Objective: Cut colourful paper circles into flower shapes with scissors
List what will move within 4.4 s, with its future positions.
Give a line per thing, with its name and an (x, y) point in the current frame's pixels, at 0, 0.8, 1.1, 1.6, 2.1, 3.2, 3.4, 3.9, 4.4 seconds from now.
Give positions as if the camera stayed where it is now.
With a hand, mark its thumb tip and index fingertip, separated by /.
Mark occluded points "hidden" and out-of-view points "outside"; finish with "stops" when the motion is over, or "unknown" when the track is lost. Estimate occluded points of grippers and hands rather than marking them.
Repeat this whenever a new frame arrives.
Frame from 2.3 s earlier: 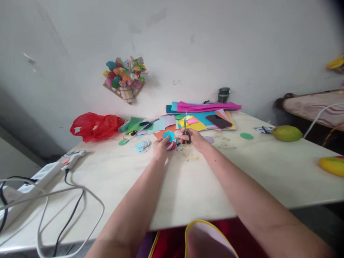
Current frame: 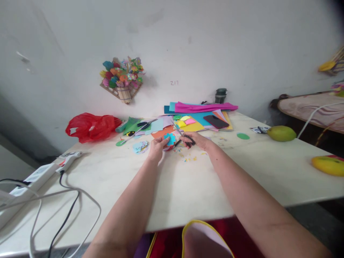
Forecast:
black-handled scissors: (181, 134) (181, 140) (181, 141) (180, 141) (177, 140) (174, 141) stops
right hand: (179, 139)/(184, 142) (182, 149)/(187, 150) (182, 150)/(186, 150) (179, 146)/(182, 149) (174, 143)/(178, 146) (170, 143)/(173, 146) (169, 143)/(172, 146) (167, 142)/(171, 146) (165, 142)/(171, 145)

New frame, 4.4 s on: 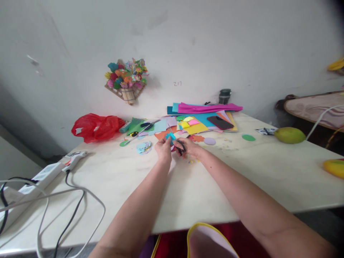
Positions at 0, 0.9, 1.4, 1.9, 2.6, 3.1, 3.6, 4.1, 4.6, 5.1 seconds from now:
black-handled scissors: (176, 142) (176, 142) (177, 141) (178, 141) (178, 141) (186, 133) (186, 132) (184, 133) stops
blue paper flower cutout: (170, 138) (170, 137) (170, 137) (170, 138) (170, 139) (173, 141) (175, 143) (180, 148) stops
left hand: (171, 137)/(169, 142) (171, 137)/(169, 142) (170, 136)/(168, 141) (170, 136)/(168, 140) (171, 136)/(168, 140) (176, 139)/(173, 142) (179, 140)/(176, 143) (184, 148)/(180, 150) stops
right hand: (169, 143)/(174, 146) (168, 144)/(174, 145) (168, 145)/(174, 145) (169, 146)/(176, 146) (173, 144)/(177, 146) (180, 139)/(183, 135) (180, 139)/(182, 134) (180, 142)/(181, 135) (179, 145)/(178, 138) (179, 145)/(179, 137)

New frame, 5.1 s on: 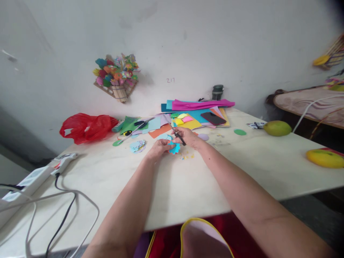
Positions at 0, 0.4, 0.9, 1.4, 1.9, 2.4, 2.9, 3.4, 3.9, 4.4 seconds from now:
black-handled scissors: (175, 133) (176, 129) (179, 129) (178, 136) (178, 139) stops
blue paper flower cutout: (175, 148) (171, 143) (168, 141) stops
left hand: (177, 146)/(174, 148) (174, 142)/(171, 143) (172, 140)/(170, 141) stops
right hand: (173, 142)/(172, 135) (170, 137)/(173, 131) (170, 134)/(175, 131) (176, 141)/(182, 144) (178, 146)/(186, 146) stops

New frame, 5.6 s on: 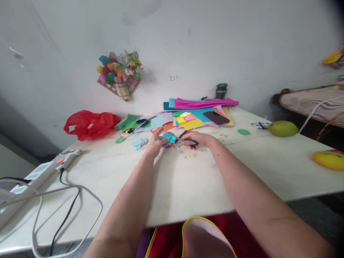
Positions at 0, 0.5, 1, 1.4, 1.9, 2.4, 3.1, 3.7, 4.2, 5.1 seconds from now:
right hand: (181, 145)/(186, 146) (180, 144)/(186, 146) (180, 145)/(186, 146) (181, 145)/(186, 146) (180, 147)/(185, 147) (180, 147)/(186, 146) (180, 147)/(184, 146) (180, 147)/(184, 146) (179, 147)/(182, 146) (178, 145)/(179, 145)

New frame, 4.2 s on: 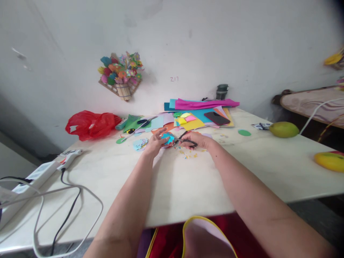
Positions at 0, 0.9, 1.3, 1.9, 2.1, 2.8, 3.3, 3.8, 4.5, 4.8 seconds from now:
black-handled scissors: (180, 140) (179, 138) (180, 138) (179, 137) (178, 137) (175, 138) (173, 138) stops
left hand: (171, 138)/(167, 129) (172, 136)/(166, 131) (173, 137)/(169, 136) (173, 136)/(169, 136) (173, 135)/(168, 136) (171, 134)/(166, 138) (168, 134)/(165, 138) stops
right hand: (180, 147)/(183, 147) (179, 145)/(179, 145) (179, 144)/(180, 145) (176, 143)/(181, 145) (174, 141)/(179, 144) (171, 140)/(176, 144) (168, 141)/(171, 144) (165, 140)/(169, 144) stops

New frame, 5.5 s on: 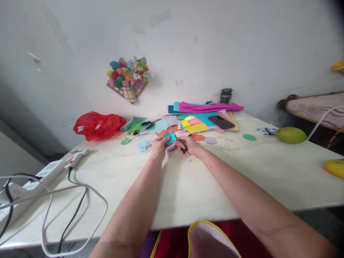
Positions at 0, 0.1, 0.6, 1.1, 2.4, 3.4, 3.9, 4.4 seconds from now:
black-handled scissors: (178, 139) (179, 137) (186, 131) (183, 134) (187, 134) (183, 140) stops
blue paper flower cutout: (170, 138) (170, 139) (176, 143) (178, 148) (173, 140) stops
left hand: (172, 136)/(167, 139) (173, 136)/(168, 139) (179, 143)/(175, 144) (182, 148)/(177, 148) (177, 141)/(174, 140) (175, 138)/(172, 139) stops
right hand: (171, 143)/(177, 144) (173, 142)/(179, 143) (180, 138)/(182, 133) (180, 143)/(180, 134) (179, 138)/(183, 135) (176, 145)/(183, 147) (175, 145)/(181, 147) (174, 146)/(180, 146)

